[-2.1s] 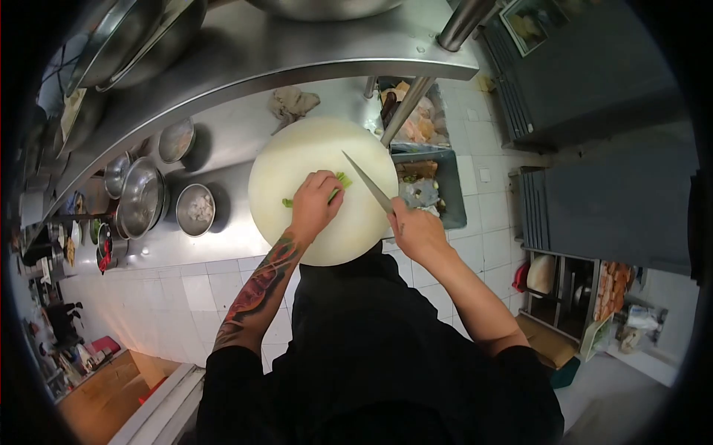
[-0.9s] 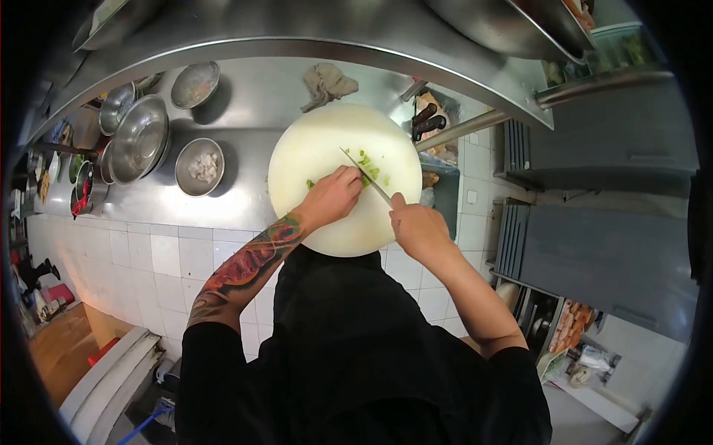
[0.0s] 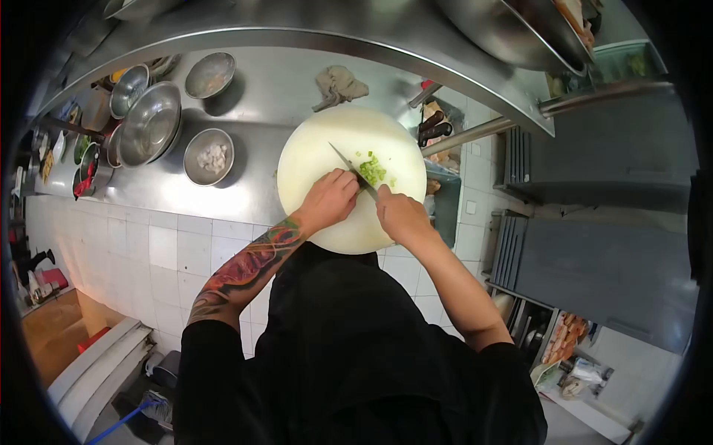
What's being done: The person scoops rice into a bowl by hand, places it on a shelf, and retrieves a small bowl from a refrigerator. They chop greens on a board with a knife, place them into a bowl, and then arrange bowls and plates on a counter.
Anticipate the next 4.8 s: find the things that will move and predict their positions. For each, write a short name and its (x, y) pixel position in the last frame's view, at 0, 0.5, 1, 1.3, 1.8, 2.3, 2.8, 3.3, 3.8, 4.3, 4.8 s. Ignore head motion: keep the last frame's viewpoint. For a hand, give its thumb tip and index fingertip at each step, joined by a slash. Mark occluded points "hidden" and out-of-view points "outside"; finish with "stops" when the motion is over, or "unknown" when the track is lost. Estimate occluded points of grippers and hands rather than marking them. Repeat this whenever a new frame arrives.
chef's knife with black handle: (359, 176) (354, 183) (348, 190) (342, 187) (342, 192) (334, 198) (325, 200) (317, 203) (309, 205) (342, 192) (368, 197)
bunch of green onions: (365, 175) (362, 176) (357, 176) (356, 178) (355, 181) (351, 184) (349, 185) (343, 187) (341, 189) (347, 186) (348, 191)
left hand: (350, 196)/(354, 188) (344, 197)/(347, 192) (337, 202)/(338, 197) (334, 203)/(336, 198) (329, 206)/(330, 202) (324, 210)/(326, 206) (317, 211)/(319, 208) (309, 219)/(310, 216) (304, 242)/(305, 239) (316, 223)/(317, 221) (357, 206)/(333, 167)
right hand: (386, 206)/(391, 203) (377, 208)/(384, 205) (367, 211)/(374, 206) (365, 208)/(372, 202) (366, 214)/(371, 209) (360, 218)/(365, 213) (356, 222)/(357, 216) (344, 227)/(348, 219) (342, 228)/(341, 220) (364, 214)/(369, 203) (378, 222)/(380, 215)

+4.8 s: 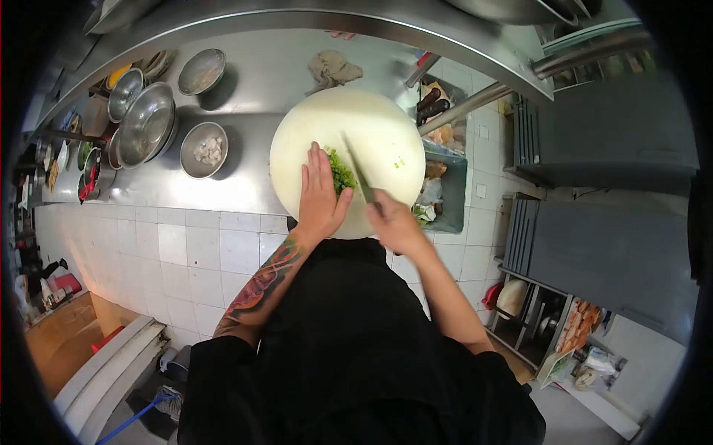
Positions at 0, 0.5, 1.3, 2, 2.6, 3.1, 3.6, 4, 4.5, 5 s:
chef's knife with black handle: (361, 178) (375, 182) (369, 156) hidden hidden hidden hidden hidden hidden (372, 171)
bunch of green onions: (340, 174) (352, 179) (216, 155) stops
left hand: (349, 188)/(322, 150) (366, 184)/(348, 137) (187, 161)/(177, 160) (129, 339)/(131, 341) (121, 313)/(123, 313) (62, 301)/(65, 300) (59, 243)/(62, 240) (64, 225)/(67, 223) (85, 242)/(90, 241) (120, 276)/(129, 275)
right hand: (373, 203)/(375, 196) (374, 205)/(373, 206) (354, 193)/(363, 169) (140, 232)/(140, 229) (60, 201)/(61, 197) (59, 197)/(60, 196) (58, 201)/(57, 196) (77, 275)/(81, 274) (101, 309)/(105, 309) (137, 318)/(137, 316)

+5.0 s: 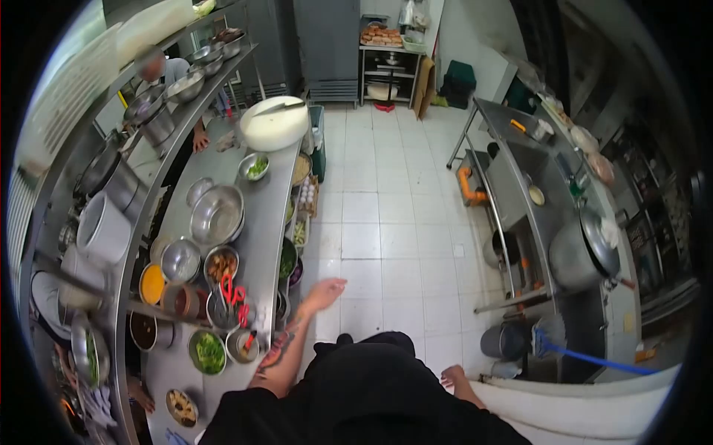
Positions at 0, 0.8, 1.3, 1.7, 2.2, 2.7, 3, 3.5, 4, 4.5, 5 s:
left hand: (343, 285)/(344, 280) (224, 45)/(213, 54) (215, 44)/(210, 54) (243, 47)/(246, 56) (242, 46)/(236, 46) (223, 39)/(214, 50) (215, 36)/(209, 46) (234, 34)/(232, 39) (282, 105)/(274, 106) (283, 116)/(268, 115) (283, 113)/(273, 111)
right hand: (440, 371)/(438, 375) (342, 104)/(343, 105) (285, 88)/(285, 91) (294, 104)/(283, 102) (291, 104)/(280, 102) (291, 103)/(280, 101) (291, 104)/(280, 102) (291, 104)/(280, 102) (291, 103)/(280, 101) (292, 95)/(284, 96) (297, 96)/(293, 98)

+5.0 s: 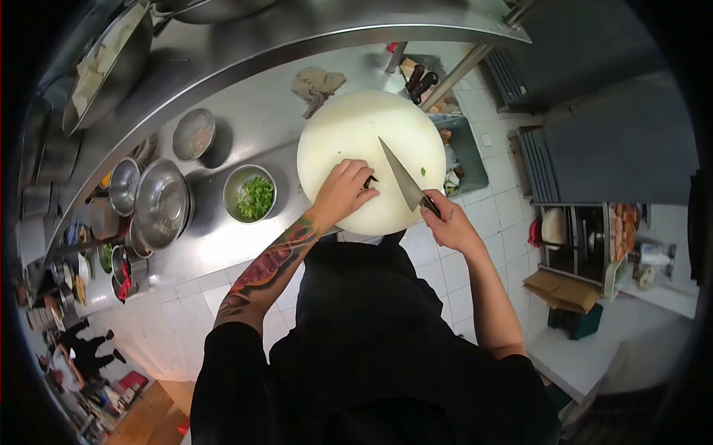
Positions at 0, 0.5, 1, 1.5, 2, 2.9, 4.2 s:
chef's knife with black handle: (404, 181) (396, 185) (383, 180) (375, 178) (368, 179) (351, 178) (352, 170)
handful of sliced mushrooms: (367, 181) (379, 180) (375, 178) (370, 181) (366, 185) (358, 182) (336, 210)
left hand: (374, 194)/(372, 169) (374, 186)/(378, 181) (370, 188)/(373, 184) (366, 189)/(367, 183) (360, 191)/(363, 185) (350, 199)/(352, 194) (344, 199)/(342, 193)
right hand: (424, 209)/(423, 197) (414, 217)/(421, 217) (404, 209)/(409, 207) (393, 202)/(401, 200) (390, 205)/(397, 202) (374, 204)/(382, 197) (377, 189)/(379, 173)

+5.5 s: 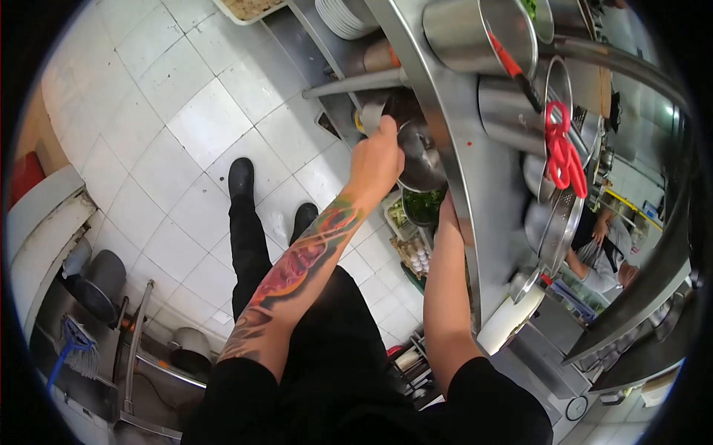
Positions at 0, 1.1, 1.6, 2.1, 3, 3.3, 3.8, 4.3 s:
small steel bowl: (421, 156) (364, 195) (363, 170) (382, 216) hidden hidden hidden hidden
small steel bowl: hidden (436, 210) (436, 210) (436, 210) hidden hidden (430, 200) (391, 231)
handful of chopped meat: hidden hidden (361, 173) (375, 213) hidden hidden hidden hidden
left hand: (400, 148)/(393, 131) (343, 202)/(337, 208) (335, 174)/(326, 184) (299, 192)/(303, 184) unknown
right hand: (459, 168)/(467, 165) (376, 116)/(387, 126) (379, 143)/(374, 142) (392, 215)/(390, 209) (386, 293)/(381, 289) (389, 267)/(391, 260) (454, 206)/(464, 196) (447, 192)/(448, 186)

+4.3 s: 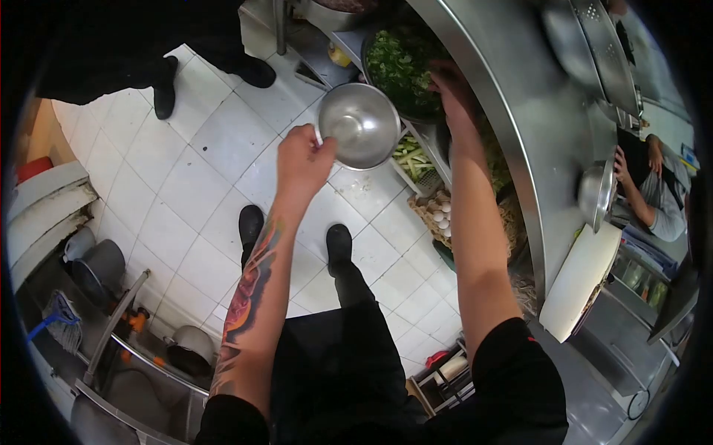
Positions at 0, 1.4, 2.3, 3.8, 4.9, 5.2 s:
small steel bowl: (359, 126) (436, 188) hidden hidden hidden hidden
left hand: (329, 139)/(317, 147) (416, 193)/(411, 193) unknown
right hand: (430, 68)/(429, 62) (463, 203)/(459, 193) unknown

